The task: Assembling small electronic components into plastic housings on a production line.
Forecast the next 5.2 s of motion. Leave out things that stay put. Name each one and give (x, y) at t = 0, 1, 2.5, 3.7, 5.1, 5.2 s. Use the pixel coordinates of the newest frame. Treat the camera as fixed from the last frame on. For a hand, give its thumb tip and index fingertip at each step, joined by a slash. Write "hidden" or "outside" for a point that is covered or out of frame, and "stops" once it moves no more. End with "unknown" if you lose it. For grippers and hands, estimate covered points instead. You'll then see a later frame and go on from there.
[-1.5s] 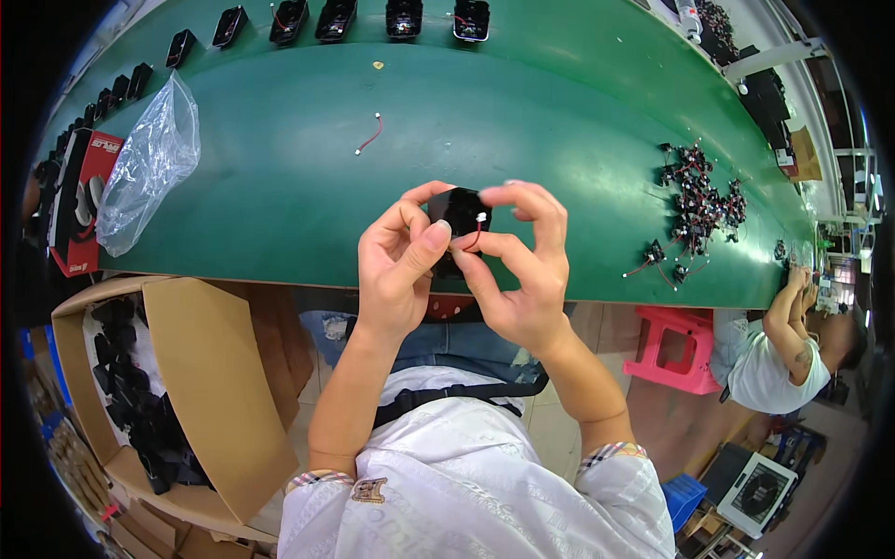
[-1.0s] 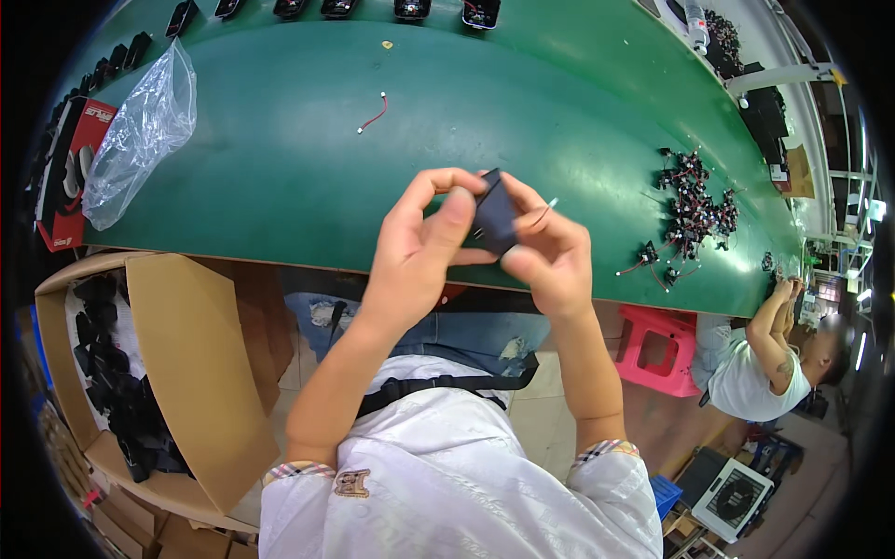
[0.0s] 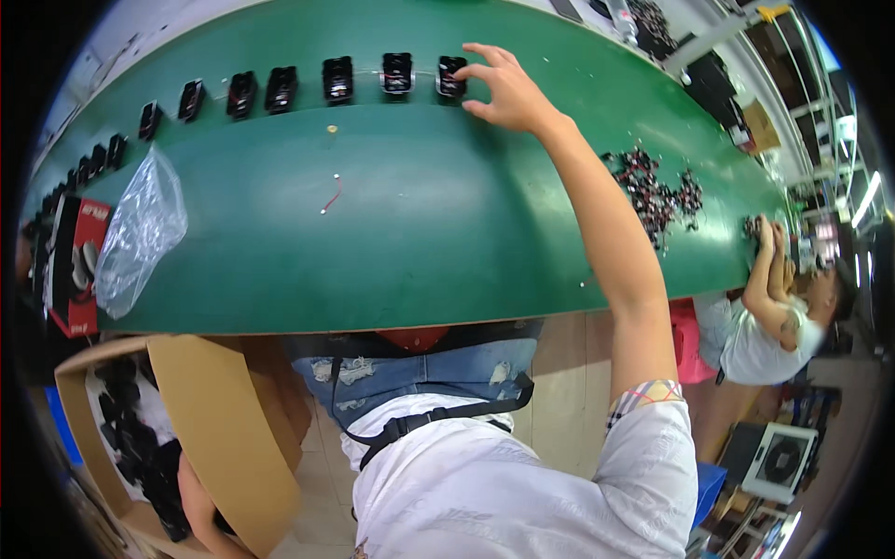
black plastic housing: (450, 77) (414, 71) stops
black plastic housing: hidden (129, 470) (430, 228) (408, 291) (421, 274) (421, 276)
small component with red wire: hidden (575, 204) (505, 229) (438, 297) (433, 290) (436, 290)
left hand: (210, 462)/(198, 443) (128, 466)/(119, 453) (429, 204)/(430, 221) (404, 280)/(437, 275) (362, 248)/(425, 264) (361, 253)/(429, 262)
right hand: (470, 103)/(466, 82) (580, 218)/(583, 200) (510, 238)/(507, 215) (441, 310)/(444, 298) (445, 292)/(447, 283) (447, 296)/(446, 285)

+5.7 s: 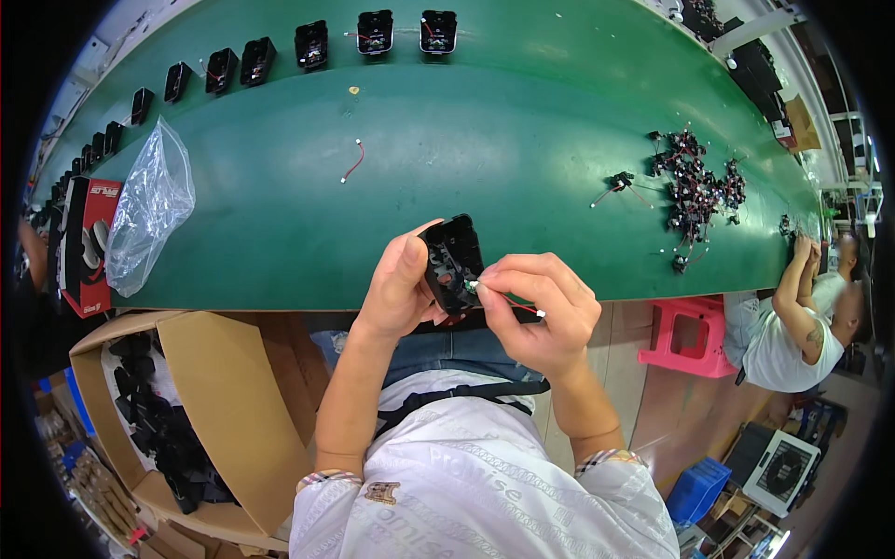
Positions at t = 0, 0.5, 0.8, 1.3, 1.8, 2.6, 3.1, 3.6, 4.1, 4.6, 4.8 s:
black plastic housing: (453, 263) (457, 271) (457, 274) (449, 261) (461, 264) (468, 205) (445, 205) (472, 34) (447, 37) stops
black plastic housing: hidden hidden hidden hidden hidden hidden hidden (244, 390) (386, 290) (450, 273) (443, 268)
small component with red wire: (473, 285) (459, 299) (469, 292) (456, 285) (470, 288) hidden hidden hidden hidden hidden hidden
small component with red wire: (624, 179) (624, 179) (624, 179) (624, 179) (624, 179) (624, 179) (624, 179) (624, 179) (624, 179) (601, 166) (596, 154)
left hand: (402, 235)/(465, 247) (406, 229)/(464, 250) (419, 229)/(468, 264) (408, 222)/(458, 254) (438, 216)/(464, 256) (169, 422)/(171, 425) (207, 406)/(202, 393) (241, 406)/(205, 359) (367, 293)/(387, 228) (457, 308)/(451, 214) (450, 299)/(441, 210)
right hand: (485, 283)/(491, 280) (482, 298)/(478, 296) (482, 297)/(487, 292) (463, 288)/(476, 282) (472, 311)/(471, 281) (517, 191)/(450, 185) (492, 184)/(441, 189) (467, 58)/(476, 40) (603, 146)/(596, 128) (589, 177)/(595, 165) (587, 163)/(591, 152)

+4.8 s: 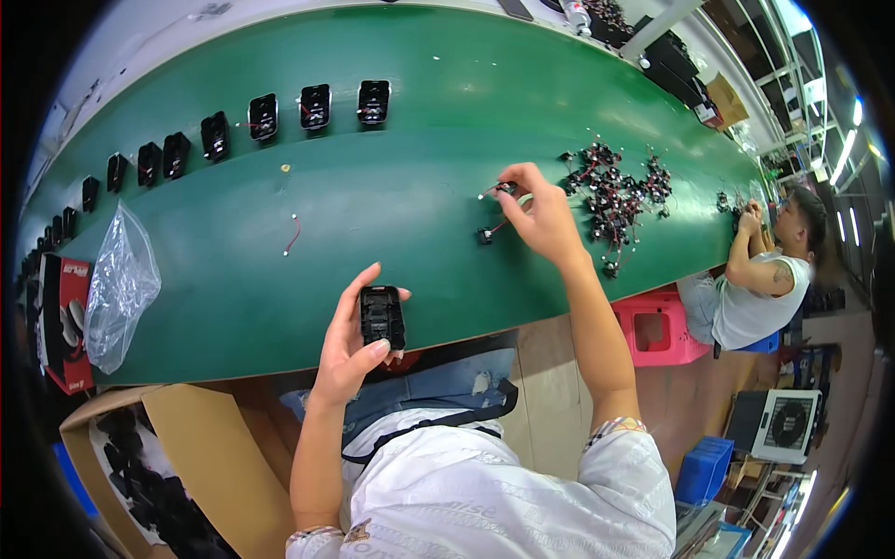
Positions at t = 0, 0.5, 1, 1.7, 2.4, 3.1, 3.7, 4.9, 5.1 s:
black plastic housing: (382, 317) (404, 324) (395, 345) (399, 335) (406, 332) (415, 332) (420, 346) (397, 98) (397, 98)
small component with red wire: (506, 187) (433, 305) (415, 342) (383, 340) (388, 341) hidden hidden hidden hidden
small component with red wire: (485, 236) (485, 236) (485, 236) (485, 236) (485, 236) (485, 236) (485, 236) (485, 236) (468, 225)
left hand: (389, 343)/(374, 266) (416, 363)/(383, 257) (354, 350)/(401, 303) (335, 296)/(403, 351) (353, 309)/(404, 321) (386, 311)/(373, 348) (356, 323)/(370, 325) (206, 493)/(191, 478) (212, 508)/(200, 493)
right hand: (501, 197)/(504, 185) (441, 308)/(443, 297) (430, 343)/(431, 332) (399, 349)/(410, 341) (411, 381)/(403, 346) (431, 337)/(390, 327) (426, 333)/(384, 336) (462, 160)/(449, 136) (492, 233)/(483, 221)

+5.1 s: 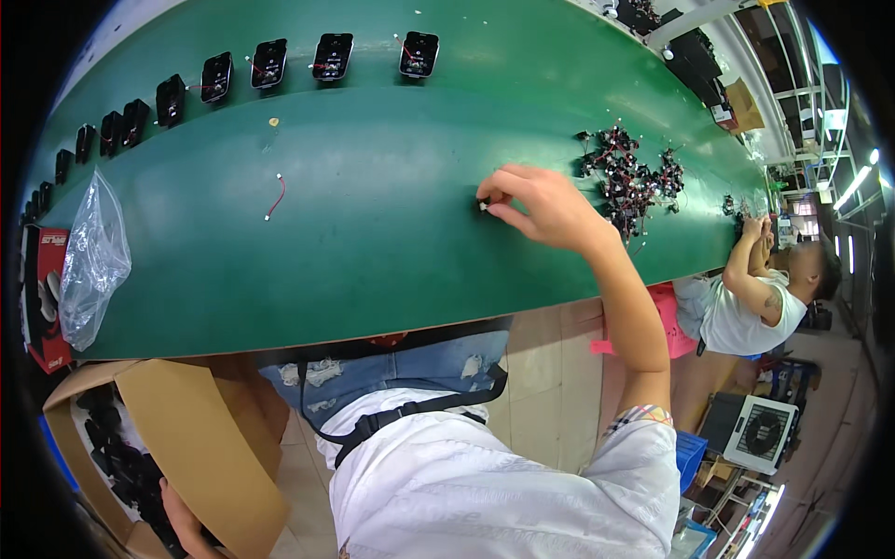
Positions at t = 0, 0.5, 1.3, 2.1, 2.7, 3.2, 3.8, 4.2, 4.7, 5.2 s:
black plastic housing: hidden (93, 460) (348, 198) (330, 291) (362, 298) (368, 302) (381, 297) (312, 316) (358, 311) (378, 330)
small component with red wire: (484, 205) (470, 207) (447, 204) (410, 293) (391, 308) (368, 325) hidden hidden hidden hidden
left hand: (191, 485)/(178, 469) (107, 468)/(71, 434) (361, 238)/(361, 166) (293, 231)/(344, 261) (380, 326)/(359, 256) (411, 314)/(338, 290) (428, 296)/(364, 273) (369, 309)/(312, 254) (361, 305)/(355, 245) (370, 333)/(374, 261)
right hand: (498, 210)/(490, 196) (483, 206)/(491, 187) (457, 207)/(449, 196) (432, 285)/(446, 250) (416, 301)/(453, 226) (385, 325)/(416, 277) (410, 301)/(438, 277) (343, 322)/(366, 303) (376, 344)/(372, 298) (407, 355)/(391, 335)

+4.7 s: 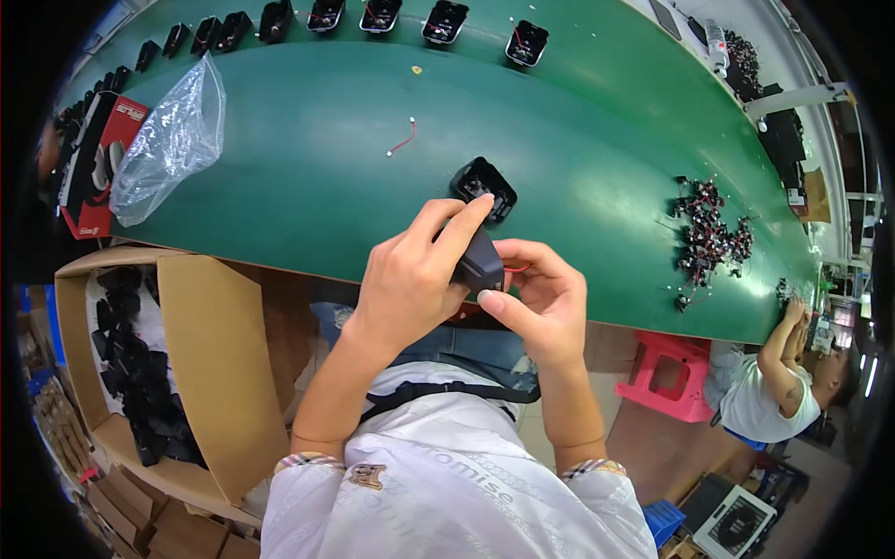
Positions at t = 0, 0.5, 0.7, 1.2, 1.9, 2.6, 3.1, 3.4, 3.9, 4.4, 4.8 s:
black plastic housing: (477, 261) (489, 286) (494, 286) (480, 279) (577, 65) stops
black plastic housing: (484, 187) (484, 187) (484, 187) (484, 187) (484, 187) (478, 180) (498, 167) (565, 179) (561, 181) (551, 204) (549, 232)
black plastic housing: hidden hidden hidden hidden hidden hidden hidden (324, 277) (480, 186) (477, 200) (477, 200)
small component with red wire: hidden hidden hidden hidden hidden hidden hidden hidden (670, 198) (630, 212) (617, 214)
left hand: (464, 263)/(487, 202) (462, 293)/(497, 224) (469, 293)/(504, 219) (458, 295)/(469, 244) (159, 378)/(144, 361) (197, 393)/(203, 388) (134, 372)/(131, 364) (287, 258)/(295, 244) (497, 173)/(505, 140) (547, 232)/(566, 197) (545, 252)/(569, 198)
right hand: (477, 301)/(487, 256) (504, 320)/(494, 297) (520, 314)/(491, 289) (528, 291)/(473, 266) (564, 86)/(572, 70) (470, 214)/(474, 144) (476, 195)/(509, 137) (532, 190)/(581, 152) (660, 207)/(672, 195) (621, 215)/(628, 184) (602, 214)/(623, 193)

